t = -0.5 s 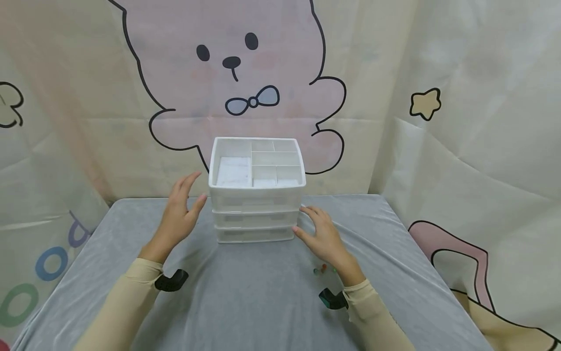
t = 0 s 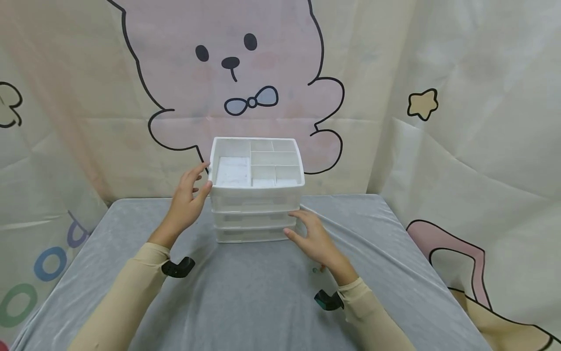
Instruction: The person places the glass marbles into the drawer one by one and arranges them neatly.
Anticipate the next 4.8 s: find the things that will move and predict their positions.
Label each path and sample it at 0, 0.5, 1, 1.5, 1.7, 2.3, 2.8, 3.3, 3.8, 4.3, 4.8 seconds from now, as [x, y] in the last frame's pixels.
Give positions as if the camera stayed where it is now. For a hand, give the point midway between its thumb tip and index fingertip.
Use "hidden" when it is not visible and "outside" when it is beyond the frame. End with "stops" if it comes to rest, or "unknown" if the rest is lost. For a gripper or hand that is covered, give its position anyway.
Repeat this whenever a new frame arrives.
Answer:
right hand: [290, 223] [282, 225] [276, 225] [268, 221] [265, 217] [259, 208] stops

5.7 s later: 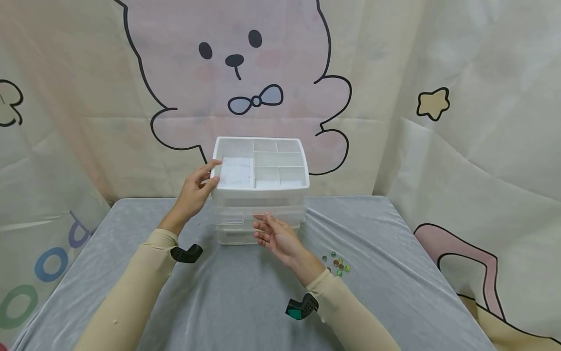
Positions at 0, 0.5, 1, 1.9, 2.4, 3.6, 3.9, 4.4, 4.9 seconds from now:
clear plastic drawer: [259, 212] [260, 214] [260, 217] [259, 221] [260, 224] [260, 229] stops
right hand: [263, 216] [263, 218] [263, 221] [264, 227] [265, 232] [265, 241] [265, 244] stops

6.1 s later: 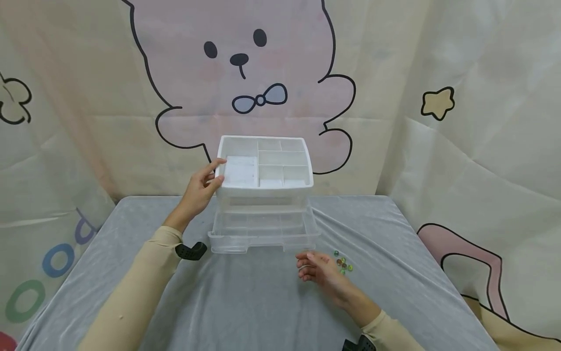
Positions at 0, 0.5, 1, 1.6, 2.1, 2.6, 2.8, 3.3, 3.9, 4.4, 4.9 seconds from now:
green glass marble: [336, 253] [336, 253] [336, 253] [336, 253] [336, 253] [336, 253] [336, 253] [336, 253] [336, 251] [339, 245] [342, 235]
right hand: [304, 258] [320, 246] [329, 226] [330, 227] [338, 241] [341, 252] [341, 253] [341, 254] [340, 254] [342, 246] [343, 238]

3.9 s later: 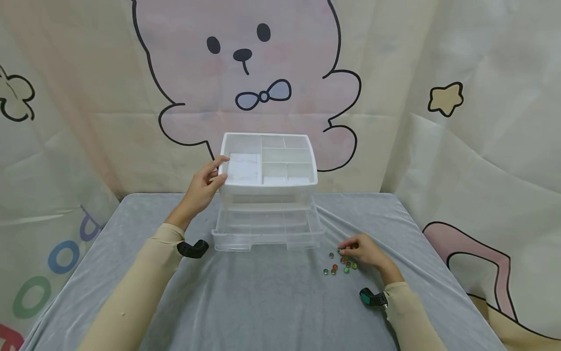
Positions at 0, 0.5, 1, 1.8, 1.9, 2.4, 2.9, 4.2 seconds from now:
green glass marble: [341, 250] [343, 243] [346, 234] [341, 226] [341, 226] [337, 226] [332, 219] [311, 213]
right hand: [345, 252] [346, 244] [348, 236] [346, 230] [346, 230] [342, 229] [338, 223] [316, 216]

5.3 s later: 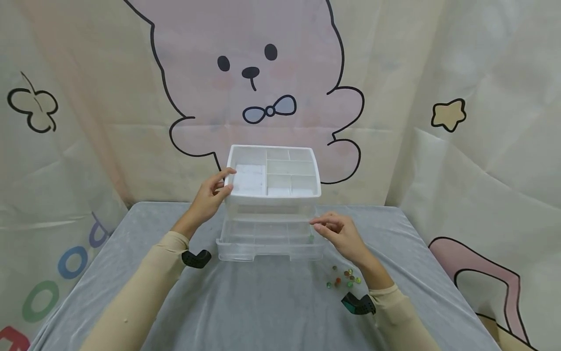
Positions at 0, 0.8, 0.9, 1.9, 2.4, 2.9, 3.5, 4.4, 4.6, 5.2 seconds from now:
dark glass marble: [334, 267] [334, 267] [334, 267] [334, 267] [334, 267] [334, 267] [334, 268] [335, 266] [336, 261] [333, 245]
right hand: [318, 227] [341, 229] [341, 234] [340, 256] [339, 266] [339, 271] [339, 271] [340, 267] [340, 263] [336, 248]

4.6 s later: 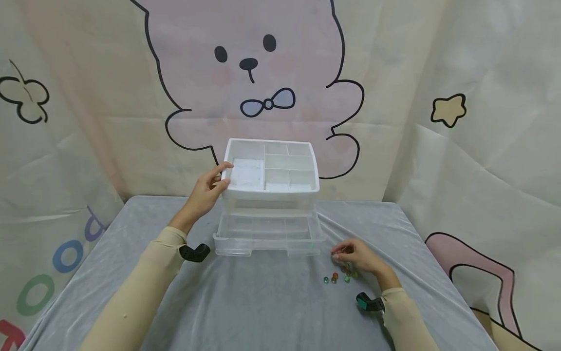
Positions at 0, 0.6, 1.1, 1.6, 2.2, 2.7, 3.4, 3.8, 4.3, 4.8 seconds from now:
dark glass marble: [334, 255] [330, 240] [333, 230] [333, 223] [329, 219] [318, 219] [310, 217] [308, 217] [308, 218] [309, 236]
right hand: [338, 257] [334, 243] [338, 234] [338, 226] [334, 222] [323, 223] [315, 221] stops

